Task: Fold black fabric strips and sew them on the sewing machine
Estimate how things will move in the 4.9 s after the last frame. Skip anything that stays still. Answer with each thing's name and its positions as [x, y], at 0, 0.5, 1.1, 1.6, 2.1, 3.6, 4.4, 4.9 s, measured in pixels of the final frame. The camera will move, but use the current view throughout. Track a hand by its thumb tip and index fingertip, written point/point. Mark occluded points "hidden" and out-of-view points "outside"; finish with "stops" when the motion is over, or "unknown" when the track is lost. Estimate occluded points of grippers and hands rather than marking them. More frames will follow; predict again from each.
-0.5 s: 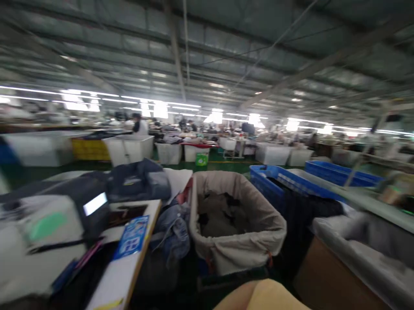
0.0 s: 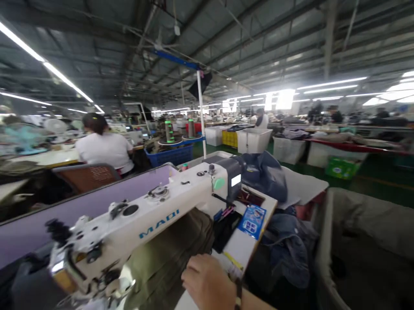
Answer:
black and olive fabric piece: [165, 254] [165, 254] [160, 252] [158, 250] outside outside outside outside
right hand: [182, 291]/[187, 286] [178, 275]/[171, 277] [167, 259]/[165, 258] [170, 239]/[168, 240] outside outside outside outside

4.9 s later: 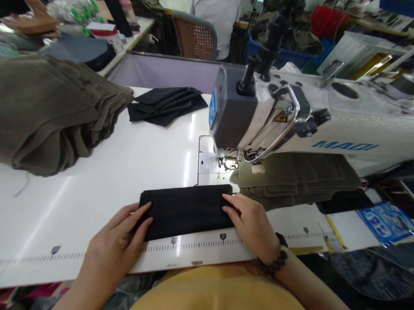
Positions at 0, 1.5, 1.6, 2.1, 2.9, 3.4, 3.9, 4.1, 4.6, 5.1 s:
black and olive fabric piece: [186, 211] [188, 207] [189, 205] [179, 213] [211, 175] [212, 168] [211, 166] [211, 166] [211, 166] [205, 155]
left hand: [148, 222]/[150, 204] [189, 208]/[185, 205] [191, 210]/[188, 204] [171, 216]/[158, 187] [212, 178]/[214, 167] [218, 172]/[217, 162] [217, 172]/[216, 160] [217, 171]/[216, 161] [217, 173]/[217, 165] [219, 180]/[218, 180]
right hand: [227, 206]/[220, 196] [198, 217]/[195, 206] [192, 223]/[193, 205] [192, 224]/[189, 200] [226, 200]/[222, 192] [226, 188]/[223, 178] stops

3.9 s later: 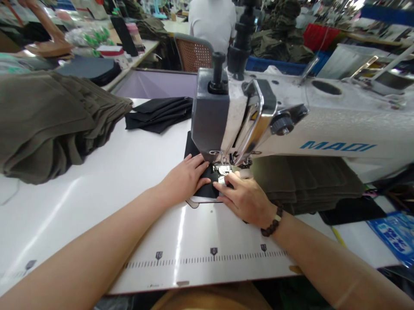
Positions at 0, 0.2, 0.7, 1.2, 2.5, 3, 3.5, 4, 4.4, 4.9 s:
black and olive fabric piece: [203, 172] [203, 172] [203, 172] [197, 161] [171, 187] [173, 191] [174, 172] [174, 159] [173, 159] [175, 163]
left hand: [210, 178]/[209, 167] [210, 178]/[209, 167] [210, 179]/[210, 171] [210, 187]/[211, 187] [211, 204]/[208, 195] [205, 207]/[213, 199] [202, 189]/[211, 180] [205, 173]/[210, 171] [198, 175]/[207, 167] [146, 162]/[157, 139]
right hand: [219, 197]/[214, 186] [218, 197]/[214, 185] [216, 200]/[215, 187] [216, 198]/[216, 188] [219, 195]/[218, 189] [218, 210]/[221, 204] [218, 194]/[216, 185] [217, 194]/[216, 184] [217, 194]/[216, 184] [219, 194]/[218, 187]

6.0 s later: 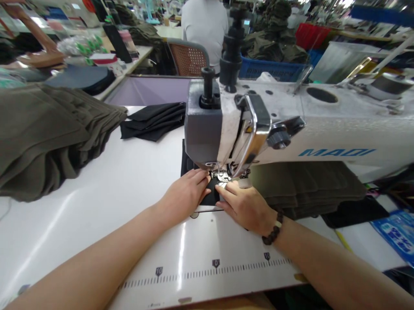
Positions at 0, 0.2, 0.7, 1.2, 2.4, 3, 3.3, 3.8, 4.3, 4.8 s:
black and olive fabric piece: [197, 171] [196, 170] [197, 168] [197, 172] [187, 158] [173, 162] [169, 204] [171, 193] [169, 173] [164, 169]
left hand: [210, 189]/[209, 183] [210, 189]/[210, 182] [209, 188]/[209, 184] [210, 200]/[210, 200] [207, 183]/[207, 186] [211, 197]/[210, 192] [207, 220]/[217, 210] [205, 212]/[213, 203] [205, 189]/[211, 186] [203, 182]/[209, 180]
right hand: [218, 203]/[215, 189] [218, 204]/[216, 189] [217, 203]/[214, 188] [216, 210]/[215, 200] [216, 202]/[214, 186] [217, 202]/[215, 188] [219, 213]/[221, 210] [216, 212]/[219, 208] [216, 201]/[215, 188] [217, 202]/[214, 190]

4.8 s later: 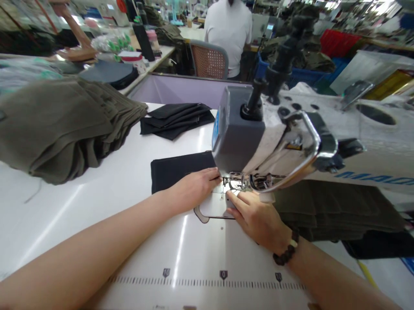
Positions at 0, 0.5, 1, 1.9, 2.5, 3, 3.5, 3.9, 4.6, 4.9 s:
black and olive fabric piece: [181, 170] [179, 145] stops
black and olive fabric piece: [327, 196] [327, 196] [315, 196] [321, 228] [187, 258] [190, 238] [190, 240] [189, 240] [189, 236] [190, 236]
left hand: [217, 187]/[222, 185] [195, 180]/[206, 172] [211, 261]/[219, 250] [237, 267]/[261, 244] [142, 268]/[158, 255] [149, 242]/[141, 206] [151, 244]/[157, 225] [149, 243]/[153, 222] unknown
right hand: [229, 210]/[226, 196] [249, 223]/[245, 224] [287, 220]/[288, 213] [353, 287]/[346, 298] [240, 299]/[226, 282] [238, 245]/[247, 207] [236, 244]/[229, 235] [235, 239]/[230, 227] stops

